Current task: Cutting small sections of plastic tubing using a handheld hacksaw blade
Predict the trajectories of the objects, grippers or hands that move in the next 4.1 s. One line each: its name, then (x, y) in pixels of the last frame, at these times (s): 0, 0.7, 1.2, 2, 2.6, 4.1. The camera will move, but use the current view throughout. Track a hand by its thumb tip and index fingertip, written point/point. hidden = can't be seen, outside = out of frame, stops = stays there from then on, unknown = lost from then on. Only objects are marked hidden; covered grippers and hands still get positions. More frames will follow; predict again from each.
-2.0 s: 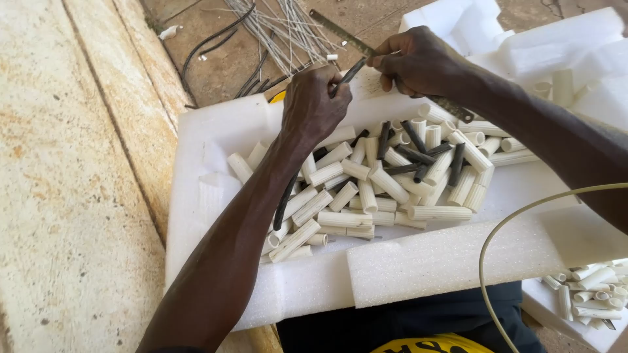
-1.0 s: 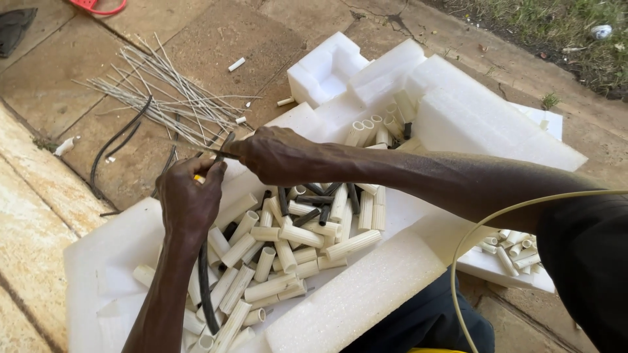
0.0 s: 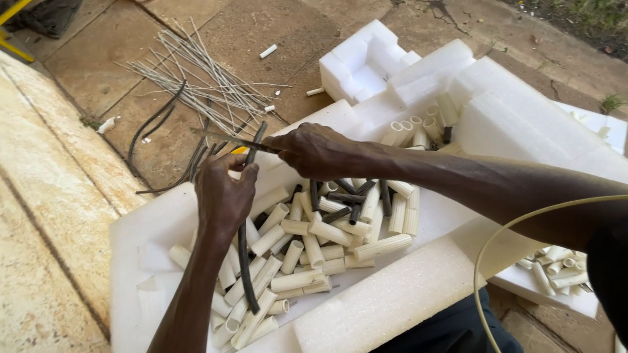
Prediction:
hacksaw blade: (273, 150) (287, 149) (276, 151) stops
left hand: (255, 169)/(248, 157) (257, 159)/(256, 158) (257, 161)/(254, 161) (268, 158)/(259, 164) (263, 163)/(254, 164) (271, 158)/(261, 162)
right hand: (279, 154)/(264, 145) (286, 152)/(268, 144) (287, 158)/(263, 142) (294, 165)/(270, 150) (285, 163)/(261, 146) (287, 158)/(262, 157)

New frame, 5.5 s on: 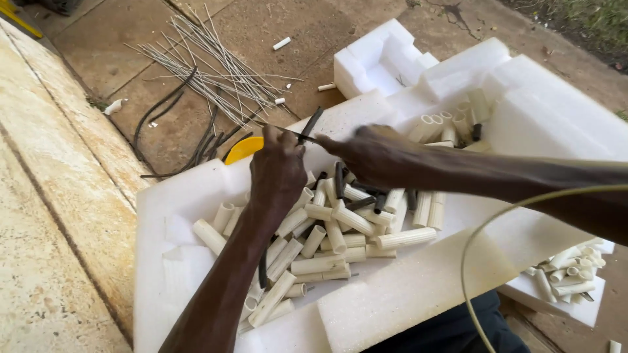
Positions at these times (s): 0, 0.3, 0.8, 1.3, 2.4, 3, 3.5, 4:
hacksaw blade: (324, 143) (326, 146) (325, 146) (321, 145) (318, 146) (340, 159) (346, 158) (339, 151)
right hand: (341, 165)/(321, 153) (344, 159)/(324, 150) (346, 166)/(325, 151) (341, 163)/(319, 151) (337, 169)/(316, 151) (362, 182)/(339, 163) (374, 182)/(345, 160) (362, 173)/(333, 155)

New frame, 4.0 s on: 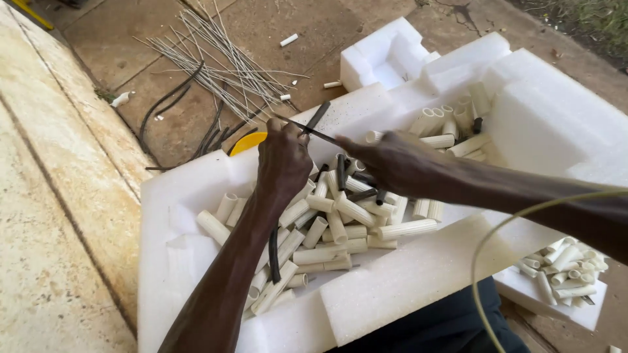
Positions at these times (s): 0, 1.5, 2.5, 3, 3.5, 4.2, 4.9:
hacksaw blade: (345, 146) (356, 155) (336, 118) (360, 70) (361, 150) (384, 181) (400, 192)
long black plastic tube: (280, 190) (273, 194) (277, 204) (267, 202) (286, 209) (290, 222) (277, 214)
left hand: (304, 137)/(301, 140) (289, 133)/(288, 147) (302, 127)/(310, 129) (316, 139)/(315, 138) (333, 152)/(331, 149) (327, 155)/(329, 161) (318, 154)/(317, 154)
right hand: (368, 168)/(339, 149) (373, 174)/(346, 153) (317, 112)/(315, 126) (364, 79)/(350, 53) (367, 154)/(339, 131) (373, 177)/(353, 177) (387, 182)/(358, 169)

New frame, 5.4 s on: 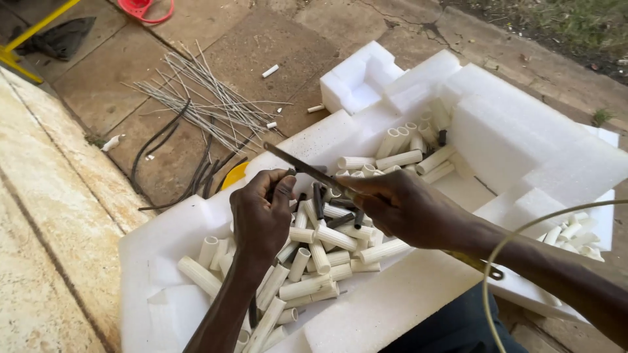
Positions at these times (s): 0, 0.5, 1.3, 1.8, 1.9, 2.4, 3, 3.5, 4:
hacksaw blade: (373, 204) (278, 150) (281, 155) (290, 115) (290, 113) (322, 98) (320, 145) (300, 158) (294, 159)
long black plastic tube: (258, 242) (263, 262) (267, 262) (259, 246) (270, 247) (256, 193) (255, 199) (257, 199) (254, 190)
left hand: (290, 175)/(293, 178) (285, 173)/(297, 177) (290, 178)/(294, 209) (255, 159)/(275, 157) (274, 170)/(286, 158) (275, 174)/(274, 164) (273, 167)/(269, 162) (279, 167)/(275, 163) (277, 158)/(268, 162)
right hand: (361, 195)/(335, 174) (286, 163)/(291, 165) (288, 190)/(309, 199) (281, 145)/(284, 151) (277, 152)/(275, 149) (301, 118)/(304, 122) (311, 144)/(302, 145) (302, 160)/(286, 151) (298, 160)/(281, 153)

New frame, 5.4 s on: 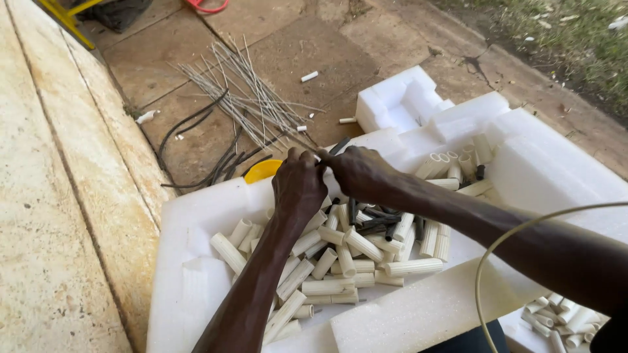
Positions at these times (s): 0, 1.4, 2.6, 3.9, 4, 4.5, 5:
hacksaw blade: (327, 159) (362, 176) (363, 178) (331, 167) (347, 173) (344, 172) (354, 177)
right hand: (337, 178)/(325, 174) (375, 191)/(361, 183) (372, 198)/(359, 189) (347, 183)/(330, 166) (360, 191)/(343, 177) (356, 185)/(338, 170) (365, 194)/(346, 176)

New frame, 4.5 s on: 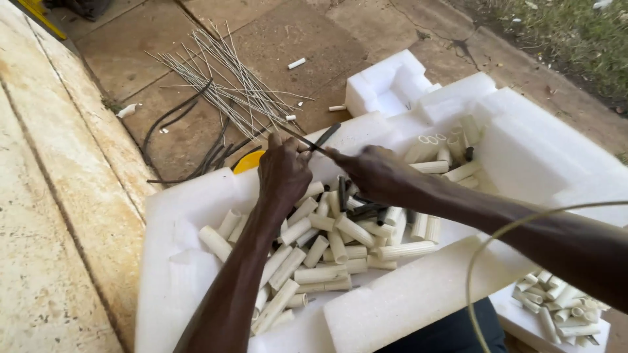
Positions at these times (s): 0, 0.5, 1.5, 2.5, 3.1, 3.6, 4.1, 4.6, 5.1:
hacksaw blade: (336, 158) (347, 163) (409, 138) (355, 123) (364, 170) (365, 174) (372, 192) (358, 176) (373, 169)
long black plastic tube: (291, 175) (290, 174) (292, 177) (290, 174) (307, 196) (326, 211) (311, 201) (319, 205) (306, 214)
left hand: (308, 154)/(305, 156) (307, 153)/(304, 155) (316, 156)/(309, 156) (309, 141)/(308, 137) (318, 153)/(325, 168) (338, 170)/(340, 177) (322, 166)/(325, 174) (336, 165)/(340, 176) (328, 162)/(333, 171)
right hand: (348, 171)/(329, 156) (358, 180)/(338, 163) (398, 150)/(385, 126) (348, 119)/(343, 120) (368, 182)/(365, 180) (364, 189)/(369, 187) (364, 204)/(365, 205) (358, 189)/(365, 194) (376, 177)/(380, 187)

